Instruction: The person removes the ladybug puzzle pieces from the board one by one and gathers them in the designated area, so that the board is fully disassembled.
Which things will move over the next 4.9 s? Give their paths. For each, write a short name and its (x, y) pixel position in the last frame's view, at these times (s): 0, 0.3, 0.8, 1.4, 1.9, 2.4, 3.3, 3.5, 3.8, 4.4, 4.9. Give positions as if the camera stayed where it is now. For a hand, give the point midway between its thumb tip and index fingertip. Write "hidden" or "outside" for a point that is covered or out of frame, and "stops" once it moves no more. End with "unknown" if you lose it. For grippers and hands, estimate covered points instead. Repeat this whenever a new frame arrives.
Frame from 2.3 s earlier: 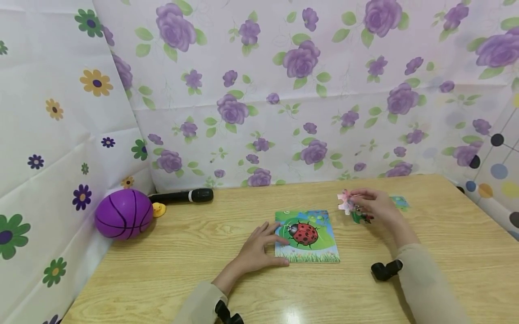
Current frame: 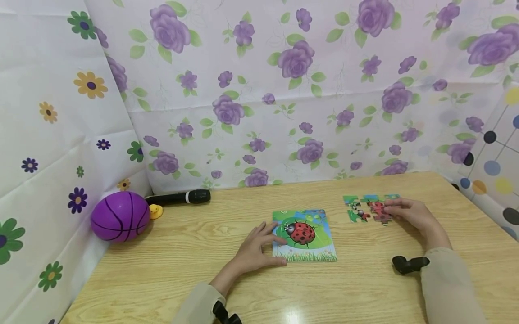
right hand: (375, 204) (376, 206) (377, 205) (367, 197) (340, 199) (319, 218) (317, 227) stops

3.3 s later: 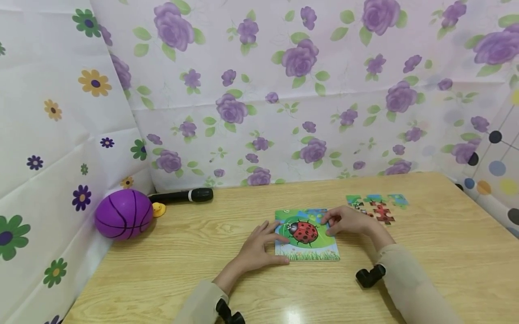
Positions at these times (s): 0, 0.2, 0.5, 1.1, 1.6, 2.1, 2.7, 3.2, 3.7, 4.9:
green and red puzzle piece: (324, 232) (324, 232) (324, 232) (323, 231) (323, 230) (323, 230) (323, 229) (323, 225) (332, 205) (391, 196)
right hand: (319, 227) (320, 227) (319, 229) (320, 228) (320, 227) (318, 229) (322, 230) (320, 221) (329, 200) (389, 188)

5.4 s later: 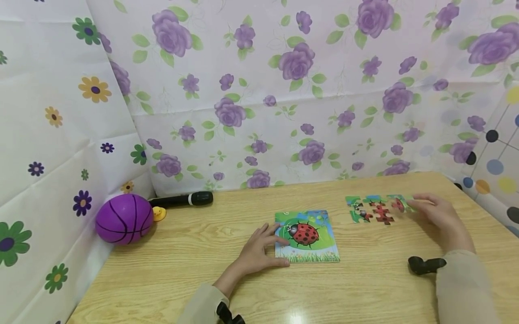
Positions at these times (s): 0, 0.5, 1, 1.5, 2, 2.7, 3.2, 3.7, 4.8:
green and red puzzle piece: (398, 204) (405, 212) stops

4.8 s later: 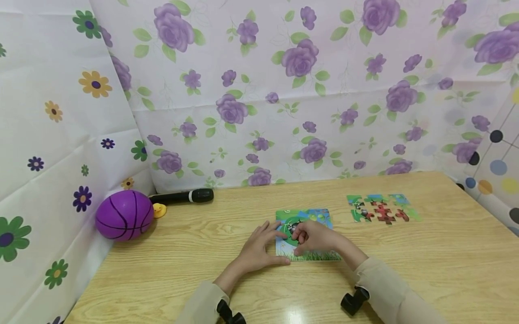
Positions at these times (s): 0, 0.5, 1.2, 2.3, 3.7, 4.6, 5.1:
pale grass corner puzzle piece: (286, 249) (289, 247) (290, 246) (299, 229) (371, 217) (368, 233) (367, 232)
right hand: (290, 244) (290, 243) (288, 238) (299, 221) (371, 209) (367, 223) (368, 223)

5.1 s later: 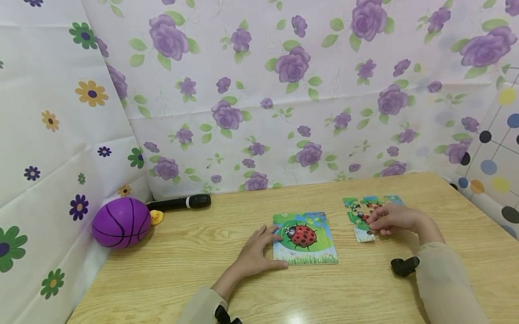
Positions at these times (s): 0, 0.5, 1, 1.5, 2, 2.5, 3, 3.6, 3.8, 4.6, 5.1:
right hand: (363, 225) (365, 226) (361, 228) (359, 225) (357, 226) (358, 225) (357, 224) (358, 221) (352, 219) (304, 242) (304, 248)

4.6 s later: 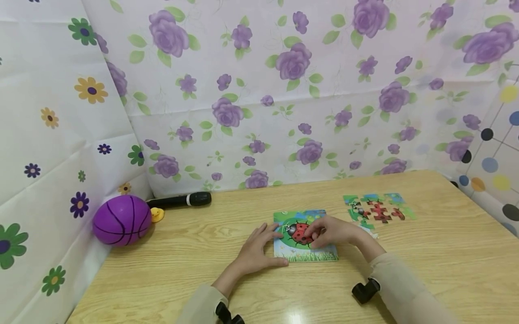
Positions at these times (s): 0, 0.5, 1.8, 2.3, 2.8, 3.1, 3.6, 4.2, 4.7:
grass edge puzzle piece: (306, 253) (306, 253) (325, 230) (375, 219) (393, 230) stops
right hand: (304, 239) (304, 245) (322, 219) (370, 209) (387, 219) (386, 220) (389, 222) (394, 228) (386, 216)

